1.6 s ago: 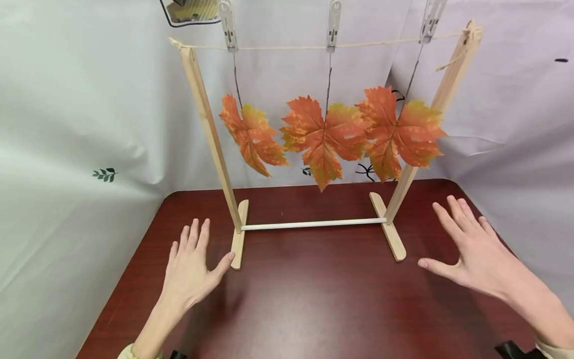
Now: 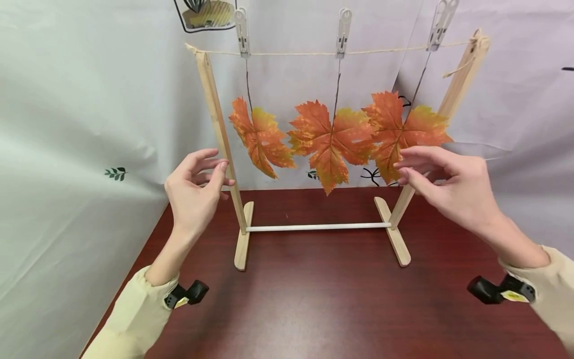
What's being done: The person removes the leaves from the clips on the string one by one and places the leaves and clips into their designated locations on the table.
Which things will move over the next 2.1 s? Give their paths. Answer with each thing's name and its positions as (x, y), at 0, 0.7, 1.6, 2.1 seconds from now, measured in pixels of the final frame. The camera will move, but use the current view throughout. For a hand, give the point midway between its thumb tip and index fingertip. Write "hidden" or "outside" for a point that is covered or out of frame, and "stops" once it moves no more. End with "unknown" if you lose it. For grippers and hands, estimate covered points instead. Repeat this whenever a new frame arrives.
left hand: (215, 156) (226, 129) (234, 94) (238, 90)
right hand: (403, 166) (382, 135) (344, 99) (304, 68)

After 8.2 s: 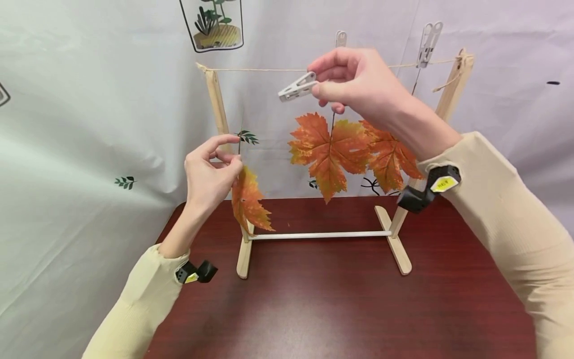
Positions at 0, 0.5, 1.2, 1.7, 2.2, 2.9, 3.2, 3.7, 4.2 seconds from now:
orange artificial maple leaf: (248, 201) (238, 224) (231, 248) (225, 265) (221, 280) (216, 294) (214, 300) (215, 309) (219, 315)
white plastic clothespin: (298, 88) (328, 118) (367, 159) (386, 181) (393, 211) (398, 248) (397, 260) (399, 275) (399, 284)
left hand: (232, 149) (226, 174) (224, 199) (224, 217) (226, 233) (225, 246) (227, 252) (233, 262) (239, 274)
right hand: (307, 80) (340, 114) (380, 159) (400, 187) (405, 217) (409, 254) (409, 266) (410, 279) (409, 289)

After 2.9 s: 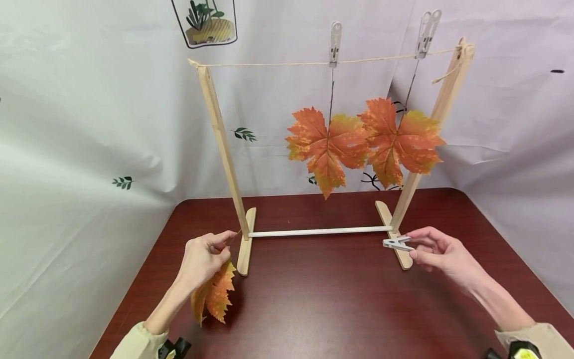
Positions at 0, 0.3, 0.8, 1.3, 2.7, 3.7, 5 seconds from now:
orange artificial maple leaf: (215, 293) (214, 299) (216, 308) (220, 314) (216, 317) (217, 318) (222, 310)
white plastic clothespin: (398, 243) (398, 255) (400, 270) (400, 279) (400, 289) stops
left hand: (224, 245) (226, 251) (233, 261) (239, 272) (249, 289) (248, 292) (273, 210)
right hand: (410, 249) (409, 261) (411, 274) (410, 284) (409, 293) (408, 294) (400, 214)

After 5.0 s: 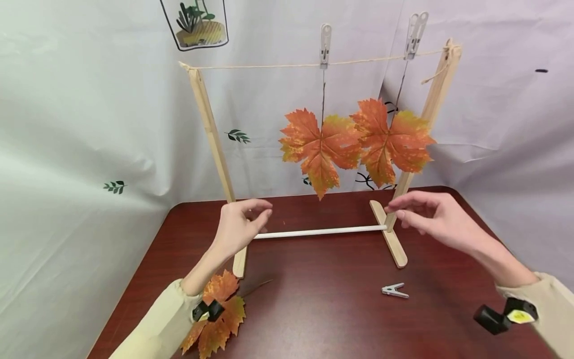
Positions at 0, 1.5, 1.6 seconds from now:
left hand: (267, 212) (305, 114) (306, 111)
right hand: (393, 213) (356, 55) (354, 49)

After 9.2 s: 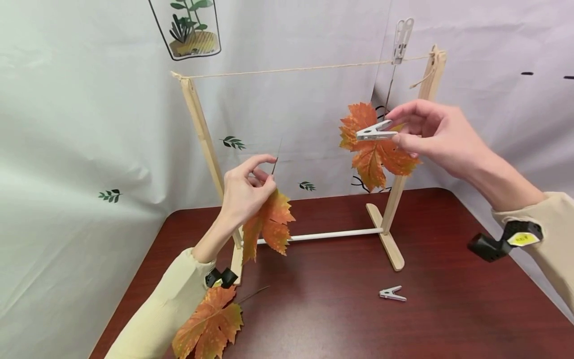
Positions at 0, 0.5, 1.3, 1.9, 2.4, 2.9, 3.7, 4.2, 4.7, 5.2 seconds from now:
orange artificial maple leaf: (267, 223) (257, 237) (244, 253) (227, 271) (214, 283) (206, 297) (198, 310) (195, 315) (197, 319) (203, 325)
white plastic clothespin: (377, 132) (379, 152) (390, 193) (401, 219) (403, 235) (404, 248) (403, 268) (402, 282) (401, 294) (402, 308)
left hand: (269, 170) (261, 183) (256, 199) (246, 215) (235, 230) (227, 243) (223, 260) (222, 267) (225, 274) (226, 280)
right hand: (389, 130) (394, 152) (403, 195) (413, 222) (415, 240) (416, 252) (416, 274) (414, 287) (414, 301) (414, 314)

